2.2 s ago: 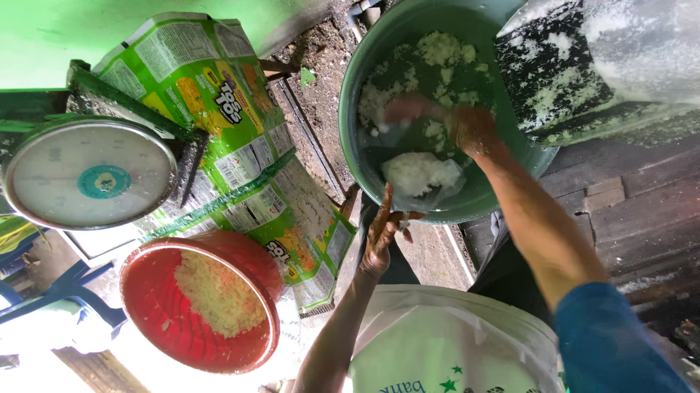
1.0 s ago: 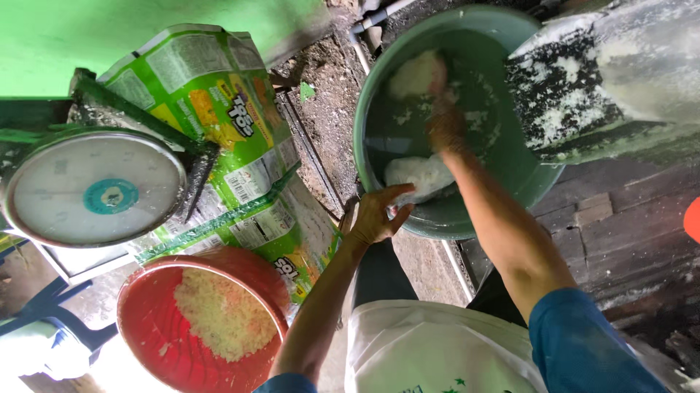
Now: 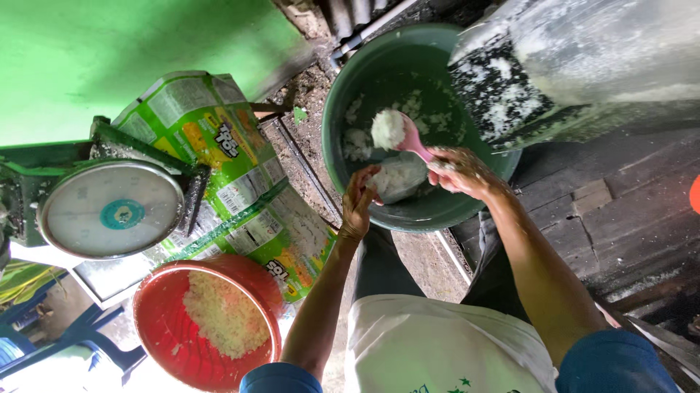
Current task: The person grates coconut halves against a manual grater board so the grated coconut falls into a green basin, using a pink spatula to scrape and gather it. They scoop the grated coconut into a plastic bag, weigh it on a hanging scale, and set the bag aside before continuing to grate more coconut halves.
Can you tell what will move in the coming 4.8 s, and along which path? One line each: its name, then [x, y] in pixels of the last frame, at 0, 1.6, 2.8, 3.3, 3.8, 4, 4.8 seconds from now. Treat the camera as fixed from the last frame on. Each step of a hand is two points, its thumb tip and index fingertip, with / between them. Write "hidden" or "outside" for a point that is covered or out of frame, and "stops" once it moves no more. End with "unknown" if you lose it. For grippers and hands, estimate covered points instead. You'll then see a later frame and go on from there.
pink plastic spoon: [411, 140] [449, 93] hidden outside [442, 116] [460, 151] [438, 182]
clear plastic bag of grated coconut: [397, 179] [391, 188] outside outside outside outside hidden
translucent plastic grater cover sheet: [612, 52] [612, 52] [612, 52] [612, 52] [612, 52] [612, 52] [669, 26]
left hand: [373, 186]/[373, 167] [329, 248]/[303, 175] outside outside [257, 215]/[217, 190] [351, 180]/[314, 169] [543, 74]/[519, 64]

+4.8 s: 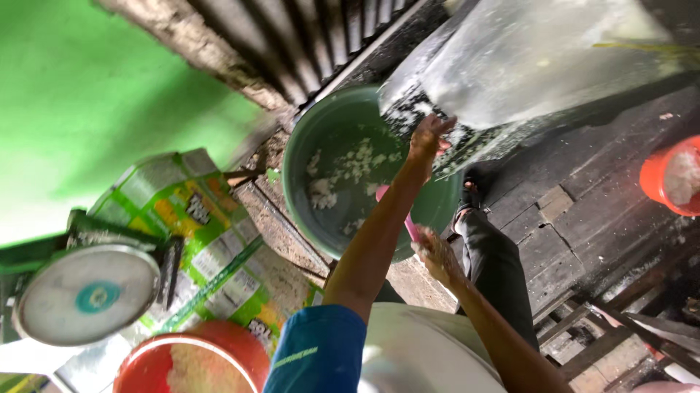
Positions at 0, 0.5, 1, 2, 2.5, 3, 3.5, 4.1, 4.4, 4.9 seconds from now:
pink plastic spoon: [402, 214] [408, 192] [501, 76] [480, 81] [408, 142] [407, 158] [379, 200] [380, 212] [372, 229] [382, 175]
translucent plastic grater cover sheet: [536, 60] [504, 92] [508, 105] [512, 102] [513, 99] [516, 93] [509, 74] stops
left hand: [459, 109]/[442, 104] [409, 151]/[393, 161] [401, 167]/[385, 175] [398, 167]/[383, 174] [400, 166]/[384, 174] [402, 162]/[386, 171] [360, 165]/[341, 158] [315, 216]/[305, 205] [318, 212]/[305, 196] [329, 219]/[315, 205]
right hand: [412, 243]/[416, 225] [416, 217]/[410, 225] [441, 115]/[430, 118] [426, 111]/[418, 111] [387, 177]/[385, 173] [370, 194]/[376, 187] [372, 228]/[368, 226] [418, 242]/[415, 230] [412, 248]/[405, 236] [395, 201]/[393, 195]

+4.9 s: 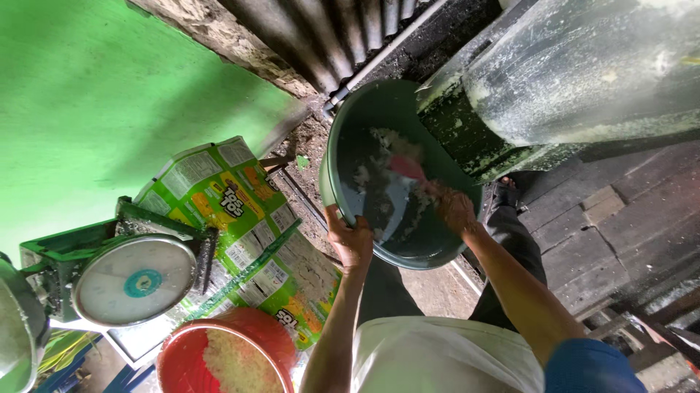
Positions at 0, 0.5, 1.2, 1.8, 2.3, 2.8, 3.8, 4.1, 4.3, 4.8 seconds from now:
pink plastic spoon: [412, 171] [397, 215] [435, 170] [358, 199] [388, 195] [423, 179] [196, 154] outside outside outside
clear plastic bag of grated coconut: hidden hidden hidden hidden [4, 310] [4, 310] [5, 288] [6, 281] outside outside
left hand: [357, 218]/[342, 204] [353, 228]/[339, 216] [386, 259]/[364, 244] [380, 254]/[356, 237] [370, 233]/[345, 216] [330, 235]/[293, 227] unknown
right hand: [424, 199]/[423, 192] [421, 217]/[412, 202] [427, 174]/[429, 176] [372, 218]/[366, 203] [409, 213]/[402, 207] [455, 196]/[447, 190] [254, 155]/[238, 148] outside outside outside

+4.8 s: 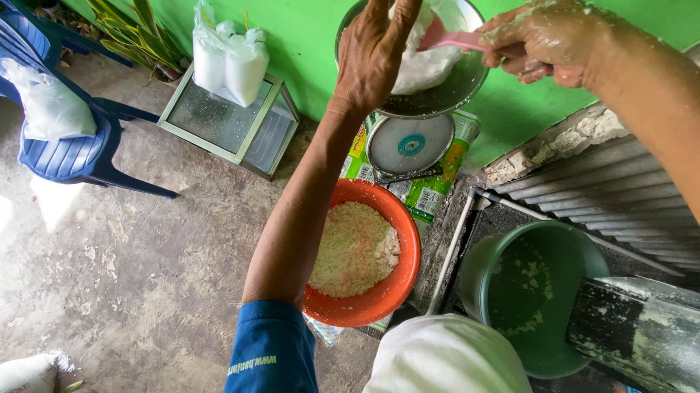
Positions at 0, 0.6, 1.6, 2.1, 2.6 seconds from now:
pink plastic spoon: [448, 38] [466, 18] [509, 300] [536, 311] [478, 265]
clear plastic bag of grated coconut: [424, 52] [421, 52] [383, 60] stops
left hand: [410, 4]/outside [403, 16]/[401, 14] [474, 298]/[453, 263] [451, 288]/[451, 257] [449, 286]/[451, 255]
right hand: [485, 38]/[486, 52] [506, 70]/[485, 19] [513, 332]/[510, 319] [519, 315]/[520, 309] [485, 299]/[484, 274]

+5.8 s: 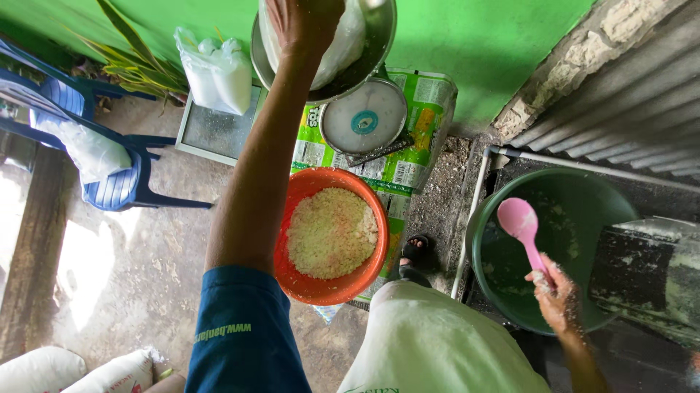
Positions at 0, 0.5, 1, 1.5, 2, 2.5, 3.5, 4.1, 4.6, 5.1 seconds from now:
pink plastic spoon: [523, 230] [496, 241] [498, 247] [479, 240] [357, 207] [488, 236] [532, 285] [540, 278] stops
clear plastic bag of grated coconut: hidden hidden [317, 33] [313, 37] [313, 37] [313, 37] [313, 37] [313, 37] [318, 39] [289, 102]
red colander of grated coconut: [323, 236] [323, 236] [323, 236] [323, 236] [317, 234] [414, 240] [555, 254] [531, 252] stops
right hand: [534, 275]/[539, 253] [503, 283]/[507, 264] [500, 288]/[507, 269] [484, 277]/[492, 264] [380, 233]/[377, 235] [485, 279]/[484, 274] [522, 308]/[523, 308] [482, 148]/[495, 134] [356, 24]/[376, 11] [308, 79]/[307, 70]

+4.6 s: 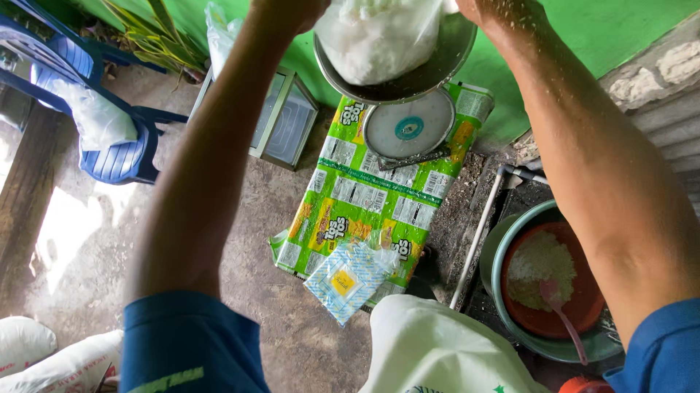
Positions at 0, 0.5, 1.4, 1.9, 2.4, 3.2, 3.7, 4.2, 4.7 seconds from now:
clear plastic bag of grated coconut: [380, 38] [366, 101] [349, 225] [347, 223] [350, 220] [355, 225] stops
left hand: [325, 7]/[310, 4] [250, 34]/[252, 56] [341, 232]/[344, 237] [340, 229]/[344, 235] [340, 230]/[346, 235] [335, 247]/[338, 239] [333, 244]/[335, 237] [337, 227]/[345, 227] [347, 232]/[356, 237]
right hand: [424, 29]/[447, 18] [424, 83]/[414, 73] [344, 225]/[337, 215] [346, 231]/[345, 228] [356, 240]/[348, 225] [380, 222]/[385, 224] [383, 225]/[387, 225] [358, 245]/[357, 241] [356, 229]/[352, 227]

